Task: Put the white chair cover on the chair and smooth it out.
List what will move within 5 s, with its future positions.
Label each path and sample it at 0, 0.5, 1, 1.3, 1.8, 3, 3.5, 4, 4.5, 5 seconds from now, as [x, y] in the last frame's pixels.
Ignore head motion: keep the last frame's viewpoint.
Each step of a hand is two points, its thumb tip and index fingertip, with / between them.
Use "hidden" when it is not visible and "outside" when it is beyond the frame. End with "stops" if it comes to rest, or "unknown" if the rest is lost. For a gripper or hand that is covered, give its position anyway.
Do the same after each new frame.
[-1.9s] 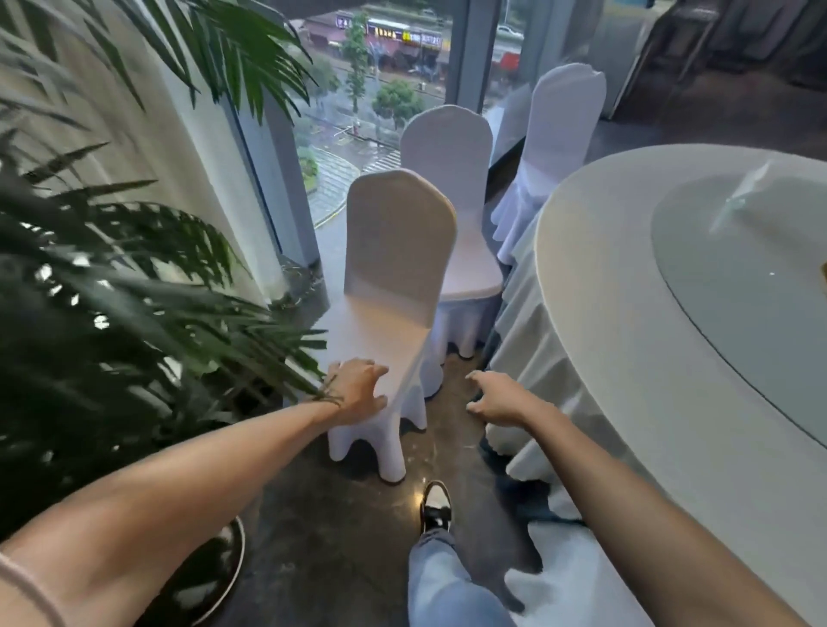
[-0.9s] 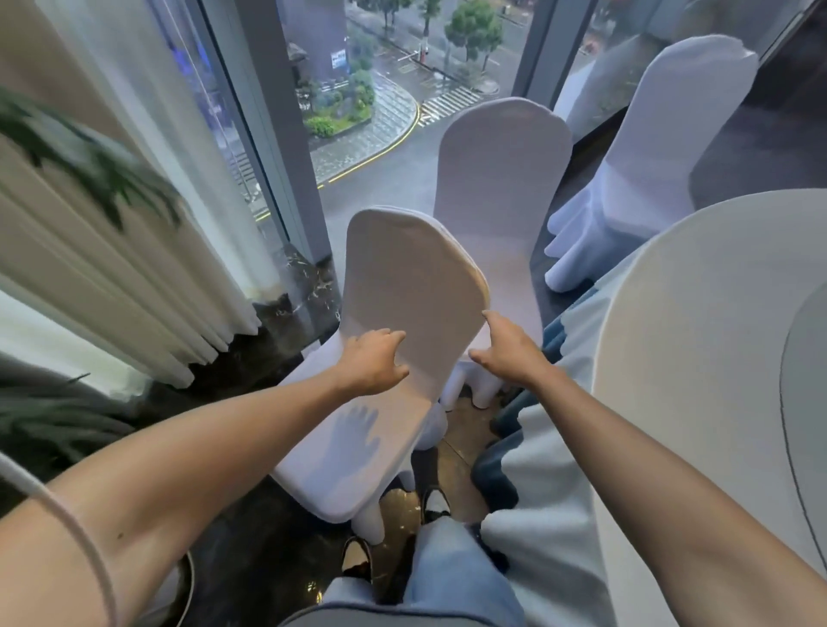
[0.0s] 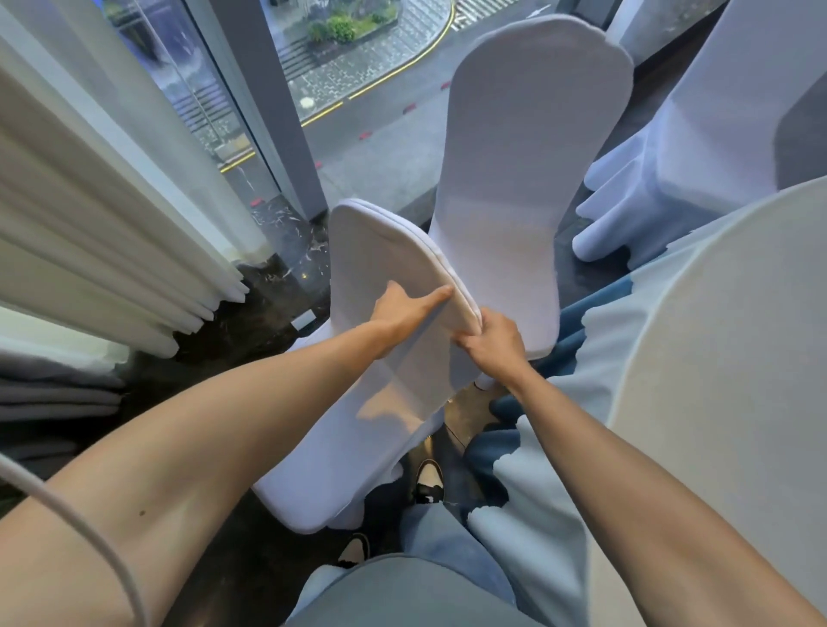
white covered banquet chair: [375, 375] [381, 443] [361, 484] [350, 527] [342, 540] [397, 555] [437, 515] [460, 482] [447, 486] [444, 507]
left hand: [453, 285]/[407, 293] [493, 412]/[418, 368] [472, 545]/[432, 488] outside/[434, 594] outside outside outside outside [320, 584]/[338, 602] [342, 528]/[369, 589]
right hand: [454, 342]/[461, 333] [462, 507]/[465, 497] outside outside [456, 625]/[409, 586] outside outside outside outside outside

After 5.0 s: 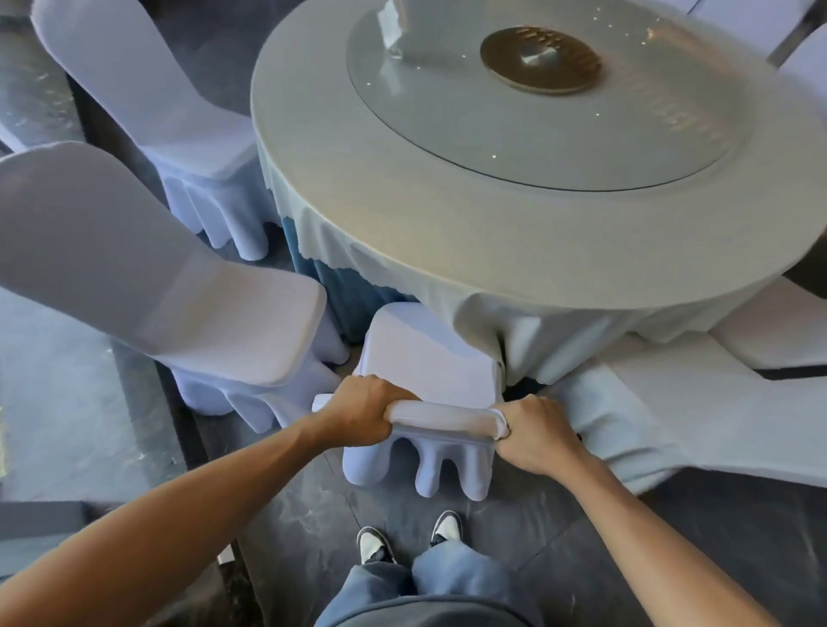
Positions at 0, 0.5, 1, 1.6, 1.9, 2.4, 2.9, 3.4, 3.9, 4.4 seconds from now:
white covered banquet chair: [426, 394] [393, 351] [329, 309] [338, 298] [318, 289] [426, 372] stops
white covered banquet chair: [194, 304] [194, 304] [194, 304] [194, 304] [194, 304] [194, 304] [194, 304] [194, 304] [192, 289] [199, 260]
left hand: [382, 412]/[425, 397] [340, 360]/[375, 355] [295, 307]/[325, 309] [291, 313]/[323, 306] [274, 307]/[301, 300] [187, 208]/[214, 199] [95, 155]/[119, 141] [16, 150]/[57, 155] [28, 158]/[52, 159] [51, 146]/[70, 141]
right hand: [505, 436]/[507, 435] [440, 404]/[442, 403] [371, 361]/[366, 360] [342, 357]/[355, 342] [300, 335]/[325, 334] [223, 230]/[256, 221] [112, 168]/[149, 156] outside/[33, 191] outside/[46, 186] [23, 182]/[72, 167]

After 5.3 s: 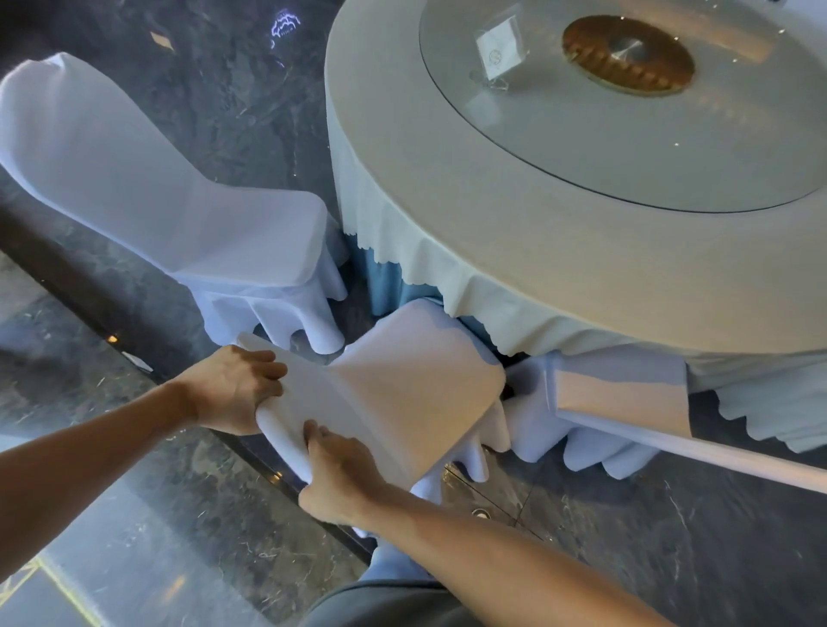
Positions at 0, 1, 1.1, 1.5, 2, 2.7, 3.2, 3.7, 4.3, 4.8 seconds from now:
white covered banquet chair: [375, 407] [427, 335] [428, 334] [448, 344] [431, 335] [444, 348] stops
white covered banquet chair: [213, 239] [213, 239] [213, 239] [213, 239] [213, 239] [213, 239] [213, 239] [225, 245] [306, 251] [317, 243]
left hand: [258, 414]/[256, 412] [424, 324]/[437, 336] [426, 316]/[435, 328] [426, 315]/[439, 318] [374, 278]/[384, 277] [145, 128]/[169, 121] [15, 85]/[60, 85] [30, 106]/[44, 110] [129, 151]/[149, 157] [171, 136]/[191, 149]
right hand: [316, 485]/[315, 432] [489, 356]/[483, 340] [489, 350]/[482, 334] [478, 341]/[470, 327] [417, 303]/[420, 303] [192, 178]/[218, 165] [7, 124]/[68, 132] [9, 141]/[57, 130] [139, 184]/[157, 166] [200, 176]/[208, 159]

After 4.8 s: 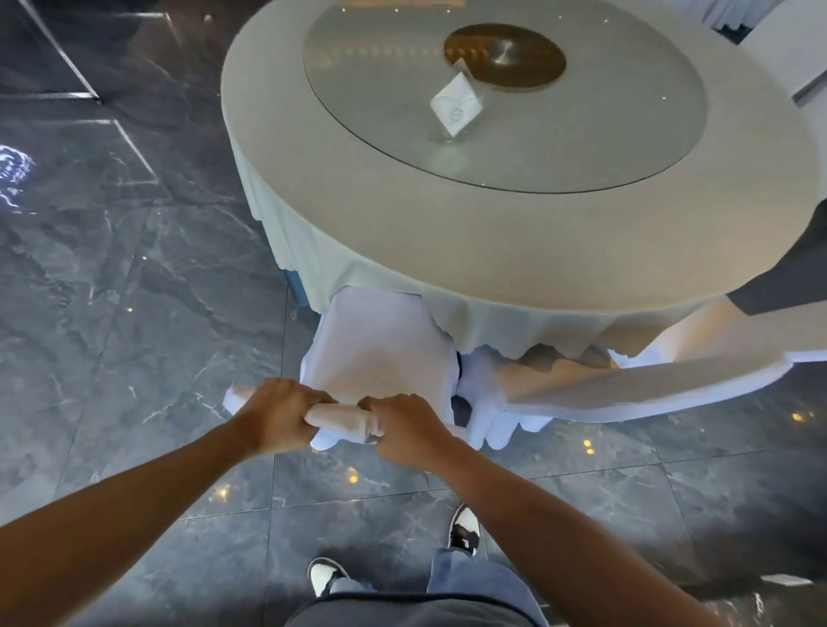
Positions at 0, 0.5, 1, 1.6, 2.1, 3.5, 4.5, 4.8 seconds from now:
white covered banquet chair: [569, 385] [569, 385] [569, 385] [569, 385] [567, 392] [542, 390] [561, 389] [567, 387]
white covered banquet chair: [368, 381] [379, 400] [379, 368] [384, 358] [385, 364] [383, 372] [400, 374] [400, 374]
left hand: [307, 422]/[333, 415] [350, 459]/[371, 441] [369, 399]/[386, 386] [453, 389]/[455, 368] [475, 380]/[475, 368] [480, 403]/[484, 394] [718, 394]/[709, 375] [716, 390]/[703, 378]
right hand: [379, 438]/[361, 411] [422, 459]/[399, 439] [428, 402]/[407, 385] [514, 385]/[518, 353] [647, 406]/[634, 395] [588, 396]/[581, 385] outside outside

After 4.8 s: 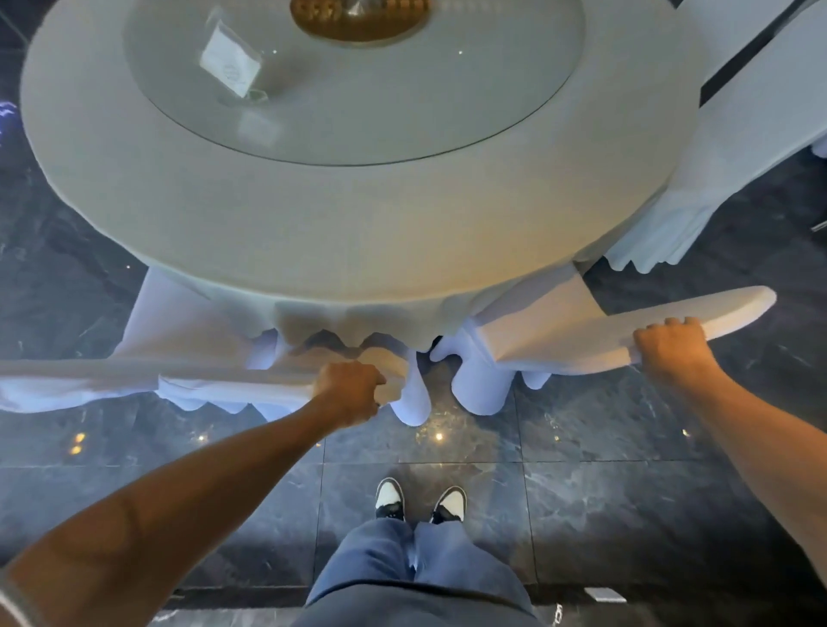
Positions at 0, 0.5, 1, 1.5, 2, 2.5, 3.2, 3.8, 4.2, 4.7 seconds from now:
white covered banquet chair: [556, 336] [519, 364] [505, 373] [506, 367] [498, 369] [513, 376] stops
white covered banquet chair: [317, 378] [319, 381] [323, 382] [325, 378] [319, 373] [336, 373] [342, 369] [329, 385] [329, 385] hidden
left hand: [374, 397]/[380, 383] [376, 392]/[383, 372] [373, 388]/[374, 378] [370, 389]/[374, 375] [347, 395]/[344, 388] [252, 391]/[269, 379] [230, 404]/[246, 371] [441, 398]/[433, 369] [628, 352]/[604, 322] [694, 259]/[662, 245]
right hand: [641, 356]/[645, 345] [541, 396]/[536, 385] [493, 404]/[491, 391] [500, 403]/[496, 390] [475, 409]/[473, 385] [349, 415]/[354, 384] [336, 417]/[347, 390] [476, 408]/[488, 378] [673, 398]/[672, 381] [745, 277]/[736, 255]

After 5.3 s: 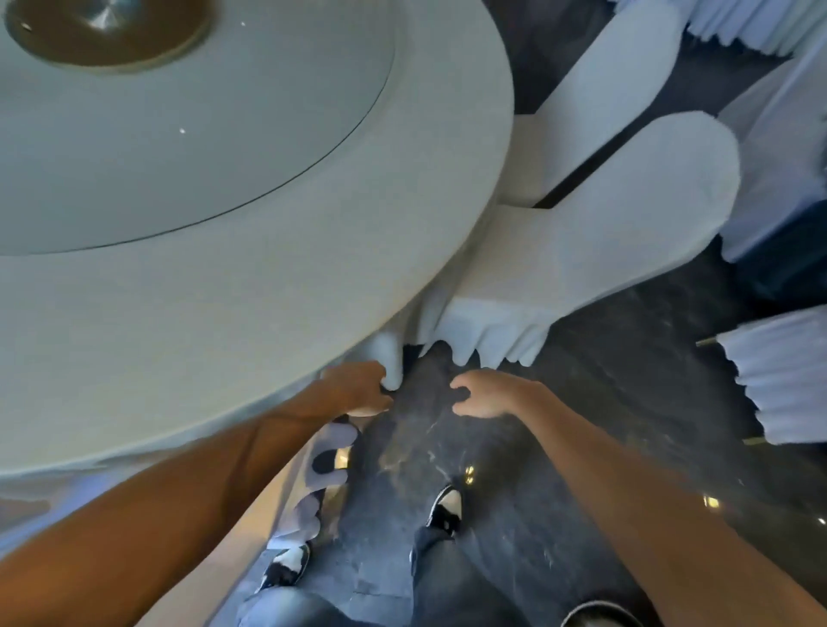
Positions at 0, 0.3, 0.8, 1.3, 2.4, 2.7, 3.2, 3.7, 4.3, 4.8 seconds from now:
left hand: [405, 393]/[394, 370] [541, 306]/[519, 281] [670, 173]/[639, 158] [757, 88]/[711, 76] [693, 126]/[686, 129] [691, 129]/[681, 128] [689, 111]/[669, 119] [631, 20]/[604, 24] outside outside
right hand: [467, 399]/[462, 374] [588, 302]/[568, 287] [735, 130]/[714, 117] [784, 59]/[768, 32] [679, 57]/[658, 54] [667, 58]/[661, 62] [668, 56]/[659, 56] outside outside outside

